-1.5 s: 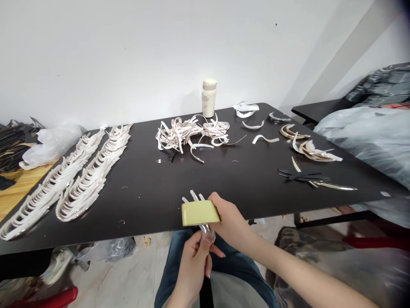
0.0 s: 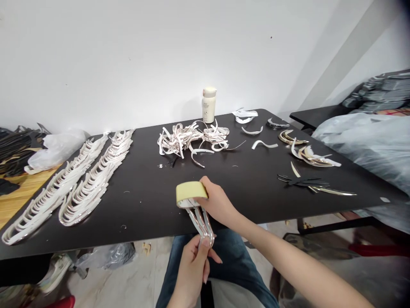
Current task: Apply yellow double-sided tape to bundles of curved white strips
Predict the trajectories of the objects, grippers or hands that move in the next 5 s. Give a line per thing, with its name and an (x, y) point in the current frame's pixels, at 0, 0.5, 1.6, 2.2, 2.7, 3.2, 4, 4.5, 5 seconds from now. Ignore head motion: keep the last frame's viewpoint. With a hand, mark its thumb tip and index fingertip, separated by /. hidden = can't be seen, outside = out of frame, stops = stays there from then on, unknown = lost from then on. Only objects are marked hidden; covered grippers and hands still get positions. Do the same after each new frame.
yellow double-sided tape roll: (192, 194) (215, 176) (249, 177) stops
bundle of curved white strips: (202, 225) (195, 224) (202, 290) (199, 226) (204, 228) (202, 230) (202, 230) (202, 227) (200, 226)
left hand: (208, 233)/(217, 240) (199, 236)/(209, 239) (216, 298)/(219, 261) (194, 240)/(208, 249) (199, 241)/(213, 262) (194, 242)/(209, 263) (192, 244)/(203, 256) (197, 242)/(204, 257) (193, 236)/(204, 251)
right hand: (199, 196)/(203, 190) (220, 168)/(227, 165) (218, 293)/outside (199, 221)/(204, 220) (200, 232)/(197, 243) (198, 230)/(192, 245) (201, 230)/(193, 244) (200, 229)/(207, 256) (257, 174)/(263, 177)

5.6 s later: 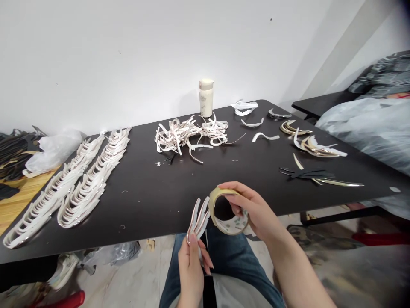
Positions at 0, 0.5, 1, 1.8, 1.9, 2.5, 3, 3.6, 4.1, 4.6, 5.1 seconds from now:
yellow double-sided tape roll: (228, 210) (190, 217) (189, 214) (190, 225) (191, 225) (193, 216) (192, 213) (191, 216) (188, 210) (190, 204) (190, 199)
bundle of curved white strips: (198, 222) (191, 238) (191, 234) (191, 238) (191, 238) (191, 235) (190, 232) (189, 232) (189, 229) (189, 227) (191, 225)
left hand: (193, 233)/(203, 248) (189, 235)/(203, 253) (188, 232)/(201, 243) (189, 237)/(199, 248) (191, 237)/(199, 250) (188, 238)/(196, 248) (188, 237)/(199, 253) (185, 235)/(200, 240) (185, 234)/(200, 242) (185, 234)/(200, 240) (184, 235)/(199, 238)
right hand: (224, 194)/(218, 189) (195, 214)/(187, 216) (198, 229)/(189, 207) (203, 238)/(202, 229) (203, 236)/(203, 227) (203, 233)/(205, 223) (200, 228)/(202, 219) (202, 226)/(203, 217) (199, 220)/(199, 212) (199, 213)/(200, 205) (198, 206)/(200, 199)

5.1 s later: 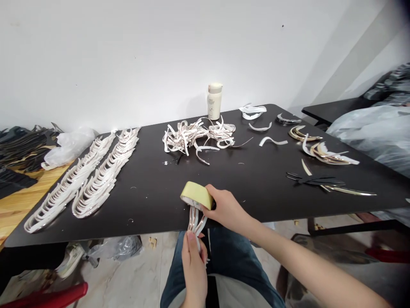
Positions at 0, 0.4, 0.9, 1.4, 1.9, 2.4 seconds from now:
yellow double-sided tape roll: (197, 197) (200, 189) (201, 203) (201, 214) (196, 222) (196, 211)
bundle of curved white strips: (196, 222) (197, 219) (196, 224) (194, 229) (194, 235) (194, 228)
right hand: (204, 204)/(207, 198) (206, 196)/(209, 190) (209, 211)/(208, 203) (210, 225)/(209, 217) (207, 236)/(200, 224) (205, 222)/(203, 211)

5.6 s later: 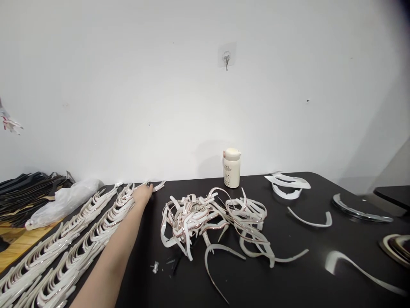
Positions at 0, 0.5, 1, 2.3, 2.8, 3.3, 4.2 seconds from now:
bundle of curved white strips: hidden hidden hidden hidden (152, 230) (164, 289) outside
tangled pile of white strips: (215, 221) (215, 221) hidden (230, 222) (228, 237) stops
left hand: (152, 186)/(148, 185) (164, 205)/(165, 201) unknown

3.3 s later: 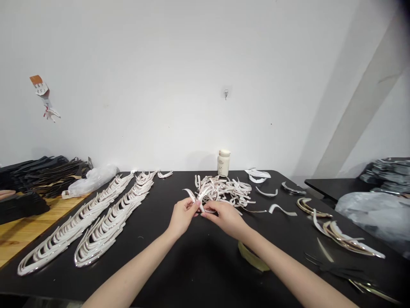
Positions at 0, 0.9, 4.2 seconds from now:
bundle of curved white strips: (196, 201) (190, 220) hidden
left hand: (201, 199)/(201, 206) (190, 222)/(196, 228) unknown
right hand: (202, 212)/(204, 213) (196, 233)/(194, 236) unknown

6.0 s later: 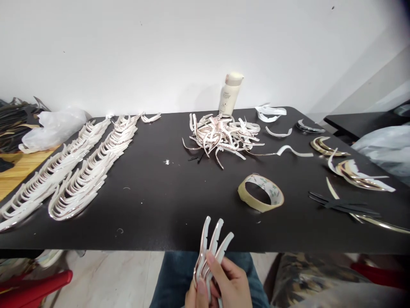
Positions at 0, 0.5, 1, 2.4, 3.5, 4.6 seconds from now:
yellow double-sided tape roll: (261, 192) (261, 192) (230, 232) (214, 234) (219, 213) (215, 207)
bundle of curved white strips: (210, 250) (207, 241) (200, 241) (200, 246) (203, 242) (203, 240)
right hand: (206, 251)/(202, 274) (277, 194)/(283, 188) (241, 233)/(242, 219) (223, 240)/(206, 229) (224, 220)/(217, 205) (220, 214)/(212, 201)

